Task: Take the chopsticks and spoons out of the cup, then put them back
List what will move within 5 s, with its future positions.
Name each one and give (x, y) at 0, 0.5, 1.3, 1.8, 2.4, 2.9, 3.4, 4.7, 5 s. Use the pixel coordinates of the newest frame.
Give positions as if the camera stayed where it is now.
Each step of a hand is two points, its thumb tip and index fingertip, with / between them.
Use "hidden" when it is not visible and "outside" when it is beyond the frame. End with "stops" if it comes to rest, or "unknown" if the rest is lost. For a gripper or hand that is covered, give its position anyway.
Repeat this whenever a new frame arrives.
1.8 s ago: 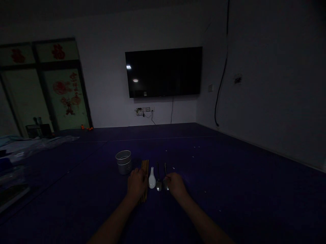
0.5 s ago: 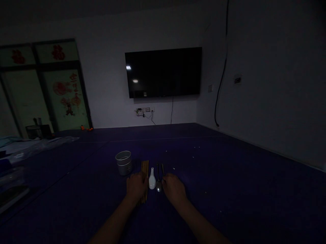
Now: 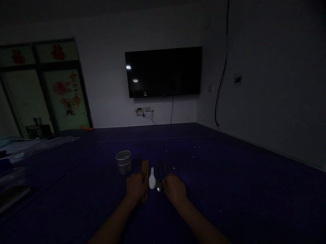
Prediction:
metal cup: (124, 163) (124, 163) (123, 160) (126, 157) (161, 165) (182, 161) (179, 163) (179, 166) (179, 166)
large metal spoon: (166, 181) (165, 172) stops
left hand: (147, 177)/(144, 178) (144, 170)/(143, 173) (128, 164)/(127, 155) (127, 165)/(131, 157) (155, 178)/(158, 175) (146, 169)/(147, 162) (140, 174)/(142, 171) stops
right hand: (166, 180)/(165, 184) (164, 177)/(162, 177) (163, 175)/(160, 177) (163, 175)/(160, 173) (162, 174)/(167, 155) (175, 164)/(186, 156) (173, 167)/(183, 158) (152, 188)/(149, 187) (152, 188)/(150, 186)

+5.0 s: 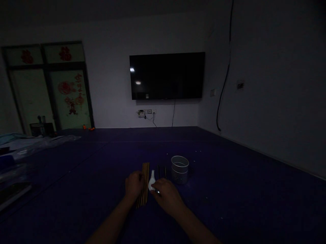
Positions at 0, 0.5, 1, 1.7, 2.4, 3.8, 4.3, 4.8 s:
pair of wooden chopsticks: (141, 184) (140, 183) (140, 184) (139, 184) (138, 183) (137, 185) (136, 183) (148, 177)
left hand: (142, 177)/(143, 175) (140, 177)/(143, 176) (141, 177)/(142, 176) (140, 176)/(141, 177) (139, 176)/(139, 178) (140, 178)/(137, 182) (138, 176)/(136, 181) (149, 171)/(148, 179)
right hand: (152, 191)/(150, 189) (152, 192)/(150, 190) (152, 192)/(149, 189) (152, 192)/(149, 189) (152, 192)/(149, 190) (152, 192)/(149, 189) (152, 193)/(149, 189) (155, 180)/(150, 181)

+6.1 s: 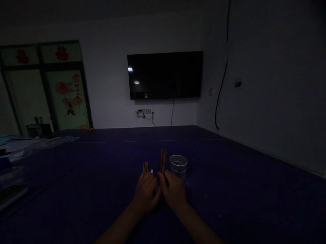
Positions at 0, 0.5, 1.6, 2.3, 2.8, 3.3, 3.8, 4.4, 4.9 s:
pair of wooden chopsticks: (162, 174) (161, 173) (161, 174) (161, 174) (161, 173) (163, 172) (199, 121) (183, 147) (182, 150)
left hand: (160, 186)/(162, 181) (160, 187)/(162, 180) (164, 190)/(164, 181) (164, 190)/(164, 181) (164, 189)/(164, 182) (162, 187)/(162, 186) (150, 174)/(151, 176) (146, 173)/(146, 177) (146, 173)/(146, 178)
right hand: (160, 174)/(159, 182) (160, 173)/(160, 182) (159, 175)/(160, 182) (159, 175)/(160, 183) (159, 174)/(160, 182) (163, 173)/(159, 178) (194, 121)/(189, 127) (181, 143)/(183, 150) (180, 149)/(182, 154)

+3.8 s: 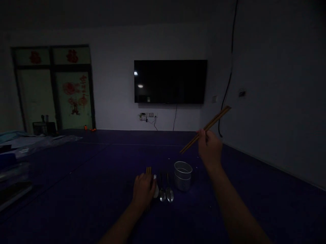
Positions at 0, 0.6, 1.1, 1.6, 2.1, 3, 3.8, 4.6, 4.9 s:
pair of wooden chopsticks: (205, 129) (188, 154) (187, 157) stops
right hand: (201, 129)/(195, 134) (185, 149)/(188, 157) (184, 155)/(186, 161) (184, 159)/(185, 161) (184, 159)/(185, 162) (184, 159)/(185, 161) (183, 158)/(185, 161) (183, 155)/(186, 164) (182, 155)/(185, 162)

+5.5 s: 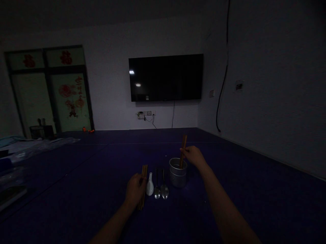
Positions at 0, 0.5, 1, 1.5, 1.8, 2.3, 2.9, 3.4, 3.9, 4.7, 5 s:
left hand: (145, 178)/(146, 183) (145, 178)/(146, 183) (145, 178)/(146, 182) (144, 177)/(144, 181) (140, 176)/(139, 179) (142, 179)/(141, 182) stops
right hand: (180, 150)/(182, 157) (180, 149)/(182, 158) (180, 149)/(183, 157) (188, 138)/(198, 135) (177, 143)/(177, 136) (157, 190)/(153, 191) (151, 202)/(146, 196) (149, 208)/(144, 197) stops

